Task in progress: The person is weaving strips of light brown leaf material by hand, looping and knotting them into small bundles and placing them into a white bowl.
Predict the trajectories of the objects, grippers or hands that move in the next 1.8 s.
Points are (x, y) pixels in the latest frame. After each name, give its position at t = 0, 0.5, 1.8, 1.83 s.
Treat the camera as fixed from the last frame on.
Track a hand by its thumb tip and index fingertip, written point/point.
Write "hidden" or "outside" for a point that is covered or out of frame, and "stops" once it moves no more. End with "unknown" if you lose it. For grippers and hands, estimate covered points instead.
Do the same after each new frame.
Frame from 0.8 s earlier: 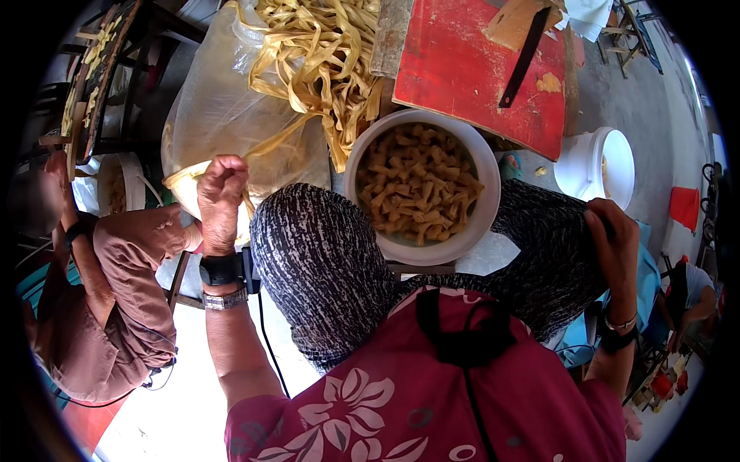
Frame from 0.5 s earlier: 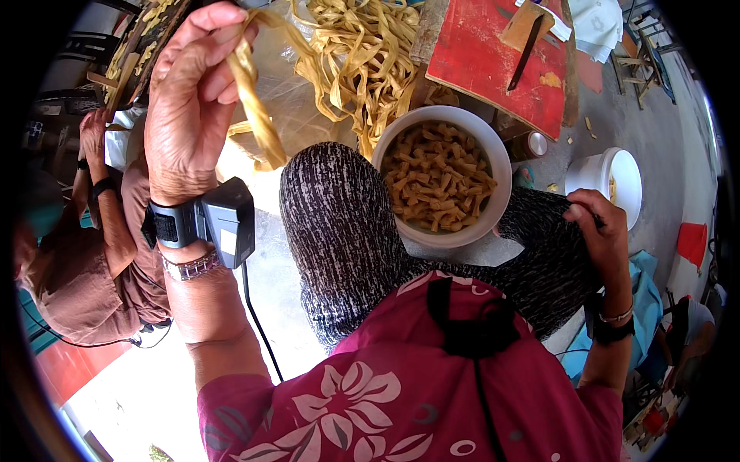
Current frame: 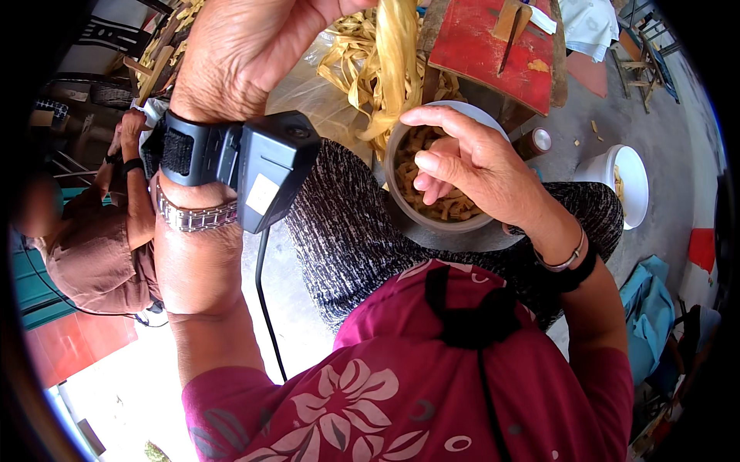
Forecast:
long light brown leaf strip: (397, 49) (496, 84) (454, 41) (456, 49)
left hand: outside (431, 61)/(440, 54) (445, 48)/(451, 44) (446, 71)/(450, 53)
right hand: (424, 159)/(412, 126) (436, 151)/(423, 152) (372, 144)/(373, 137) (376, 141)/(371, 135)

